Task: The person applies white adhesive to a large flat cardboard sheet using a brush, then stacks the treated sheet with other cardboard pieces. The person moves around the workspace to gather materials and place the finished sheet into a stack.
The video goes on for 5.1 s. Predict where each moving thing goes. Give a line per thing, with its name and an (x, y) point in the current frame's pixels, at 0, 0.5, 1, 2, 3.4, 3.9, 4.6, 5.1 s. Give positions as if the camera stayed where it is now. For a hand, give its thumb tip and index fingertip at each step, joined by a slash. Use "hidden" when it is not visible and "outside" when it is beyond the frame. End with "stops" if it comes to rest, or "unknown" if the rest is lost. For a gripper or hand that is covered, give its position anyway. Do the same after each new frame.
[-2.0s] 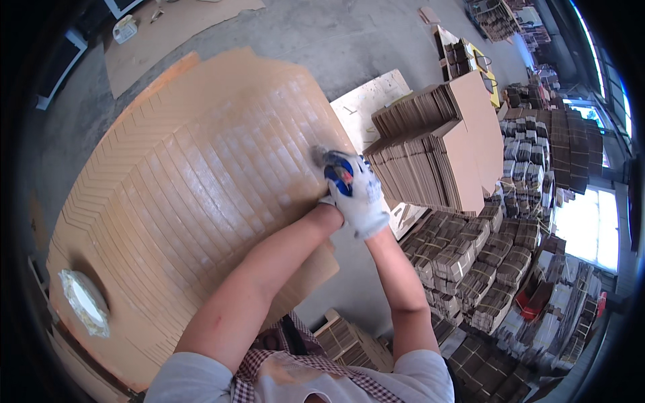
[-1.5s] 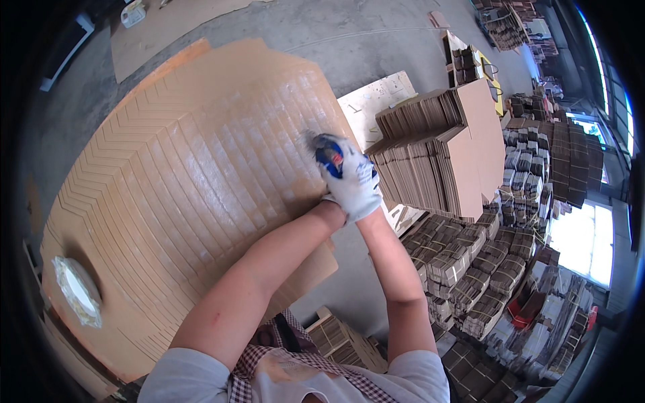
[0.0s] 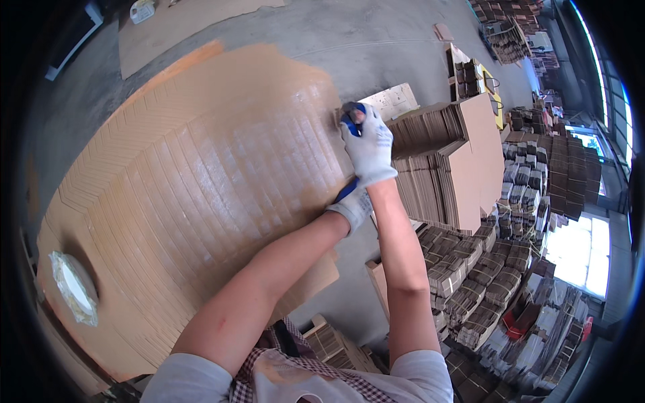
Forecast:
glue brush: (349, 113) (331, 140) (349, 114) (308, 105) (81, 249) (72, 261) (93, 360) (93, 357)
plastic-lined bowl of white glue: (74, 287) (74, 287) (74, 287) (74, 287) (69, 313) (87, 248) (96, 349) (105, 353)
left hand: (364, 193)/(369, 176) (363, 178)/(376, 163) (361, 191)/(373, 176) (354, 180)/(366, 168) (90, 333)/(80, 319) (70, 288)/(74, 264) (107, 359)/(103, 350) (126, 370)/(123, 359)
right hand: (335, 125)/(345, 110) (330, 155)/(338, 130) (346, 127)/(351, 111) (316, 125)/(319, 103) (105, 207)/(101, 187) (83, 227)/(76, 216) (86, 334)/(81, 326) (87, 338)/(83, 329)

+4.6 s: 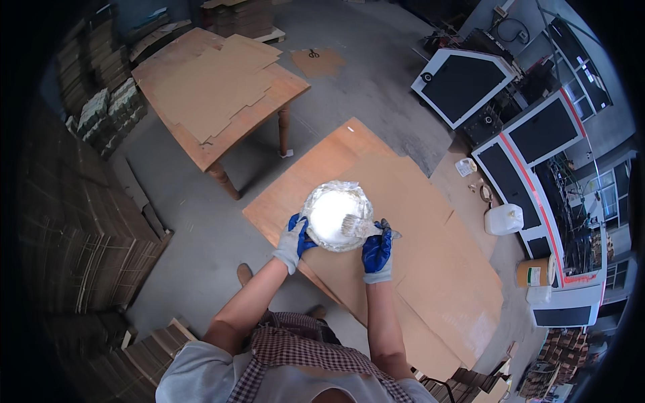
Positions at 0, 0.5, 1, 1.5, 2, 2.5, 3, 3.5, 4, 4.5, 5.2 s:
glue brush: (365, 228) (334, 209) (322, 180) (318, 177) (296, 241) (302, 210) (374, 146) (385, 181) (368, 149) stops
plastic-lined bowl of white glue: (338, 216) (290, 205) (297, 216) (282, 199) (288, 209) (293, 182) (355, 133) (367, 157) (351, 127) stops
left hand: (306, 218)/(308, 212) (264, 229)/(268, 223) (201, 191)/(203, 189) (168, 140)/(172, 140) (254, 157)/(262, 170) (288, 161)/(295, 179) (344, 114)/(348, 135) (278, 149)/(284, 162) (195, 124)/(195, 124) (176, 90)/(170, 89) (179, 96)/(174, 89)
right hand: (389, 231)/(383, 219) (358, 213)/(357, 206) (344, 172)/(342, 173) (350, 176)/(347, 177) (330, 259)/(332, 252) (334, 222)/(332, 218) (399, 148)/(395, 146) (405, 192)/(398, 189) (304, 144)/(309, 142) (228, 131)/(253, 117) (255, 123)/(283, 116)

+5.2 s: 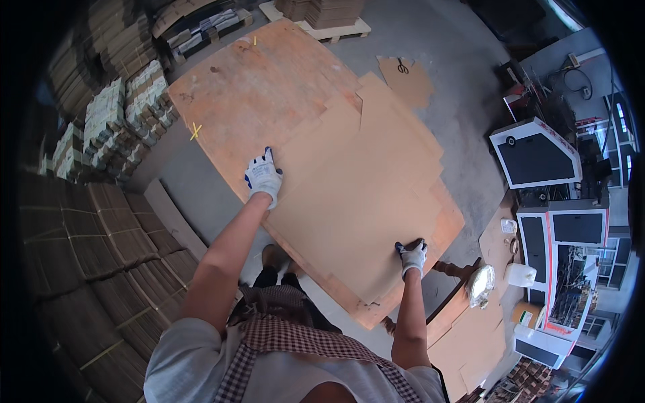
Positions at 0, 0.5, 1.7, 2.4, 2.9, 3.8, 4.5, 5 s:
few loose flat cardboard sheets: (355, 191) (356, 188) (299, 222) (201, 151) (112, 99) (87, 124) (95, 103) (95, 103)
left hand: (280, 173)/(266, 152) (269, 175)/(260, 152) (225, 219)/(225, 217) (145, 157)/(148, 154) (77, 146)/(79, 144) (103, 166)/(102, 168) (130, 184)/(135, 187) (136, 96)/(140, 102)
right hand: (397, 246)/(424, 240) (395, 243)/(422, 238) (380, 225)/(408, 210) (334, 183)/(363, 185) (204, 84)/(226, 73) (135, 115)/(140, 119) (181, 89)/(194, 87) (225, 77)/(232, 86)

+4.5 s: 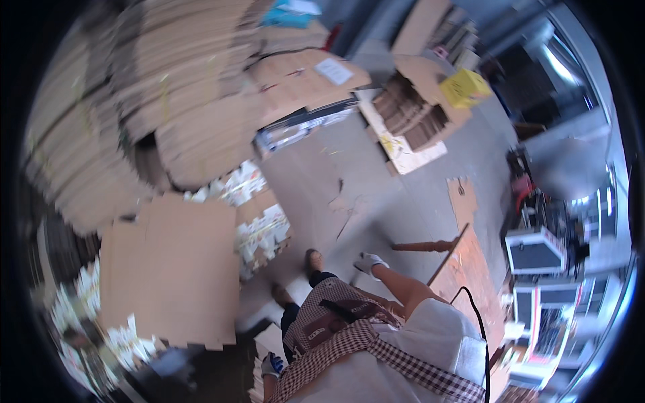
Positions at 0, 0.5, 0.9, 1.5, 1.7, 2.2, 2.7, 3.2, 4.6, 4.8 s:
yellow printed carton box: (465, 90) (465, 90) (465, 90) (465, 90) (469, 88) (465, 86) (448, 52) (329, 41) (419, 45) (419, 45)
left hand: (263, 347)/(271, 349) (245, 237)/(249, 242) (357, 127)/(356, 135) (456, 88)/(448, 92) (457, 86)/(449, 91) (465, 86)/(451, 86) (425, 61)/(408, 56) (276, 82)/(260, 85) (387, 73)/(377, 68) (387, 72)/(378, 66)
right hand: (347, 262)/(355, 254) (399, 257)/(399, 262) (432, 217)/(424, 220) (476, 142)/(471, 144) (486, 118)/(483, 120) (489, 92)/(484, 95) (468, 62)/(462, 61) (353, 49)/(344, 54) (431, 124)/(426, 127) (421, 119)/(419, 122)

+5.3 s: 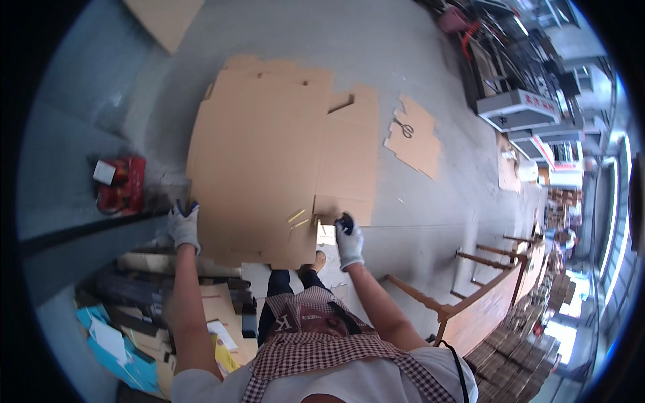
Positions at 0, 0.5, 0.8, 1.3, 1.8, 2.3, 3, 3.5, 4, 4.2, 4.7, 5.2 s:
thick stack of die-cut cardboard blanks: (277, 161) (295, 154) (293, 149) (323, 143) (307, 141) (299, 145) (331, 147) (336, 168) (315, 208) (346, 228) (472, 311) (513, 315)
left hand: (195, 205)/(175, 202) (176, 175)/(180, 176) (177, 168)/(182, 173) (179, 162)/(190, 163) (181, 150)/(183, 154) (187, 154)/(181, 156) (178, 145)/(185, 153) (192, 191)/(205, 193) (175, 228)/(186, 229) (172, 239)/(182, 236) (252, 244)/(246, 225) (491, 254)/(494, 241)
right hand: (337, 221)/(346, 214) (356, 178)/(353, 185) (358, 179)/(360, 189) (363, 178)/(370, 182) (358, 161)/(362, 168) (362, 164)/(360, 169) (357, 159)/(359, 166) (365, 169)/(365, 177) (355, 236)/(350, 234) (367, 253)/(363, 249) (451, 325)/(454, 308) (485, 394)/(495, 389)

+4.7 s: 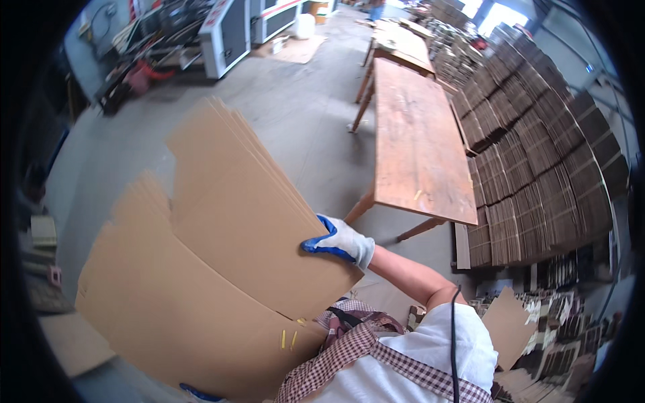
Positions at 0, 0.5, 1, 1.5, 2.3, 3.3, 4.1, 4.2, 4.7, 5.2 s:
thick stack of die-cut cardboard blanks: (212, 267) (426, 92) (443, 169) (462, 128) (460, 131) (467, 123) (459, 135) (459, 135) (454, 140) (434, 159)
left hand: (196, 371)/(185, 367) (232, 163)/(234, 145) (349, 147)/(348, 143) (375, 105)/(370, 90) (366, 75)/(362, 69) (370, 64)/(371, 62) (351, 76)/(346, 67) (349, 77)/(343, 68) (332, 101)/(328, 92) (332, 135)/(335, 126)
right hand: (307, 244)/(301, 222) (516, 167)/(515, 143) (494, 199)/(495, 193) (490, 187)/(492, 180) (519, 189)/(511, 179) (520, 171)/(516, 164) (501, 182)/(499, 176) (503, 181)/(501, 176) (508, 188)/(507, 184) (497, 212)/(492, 202)

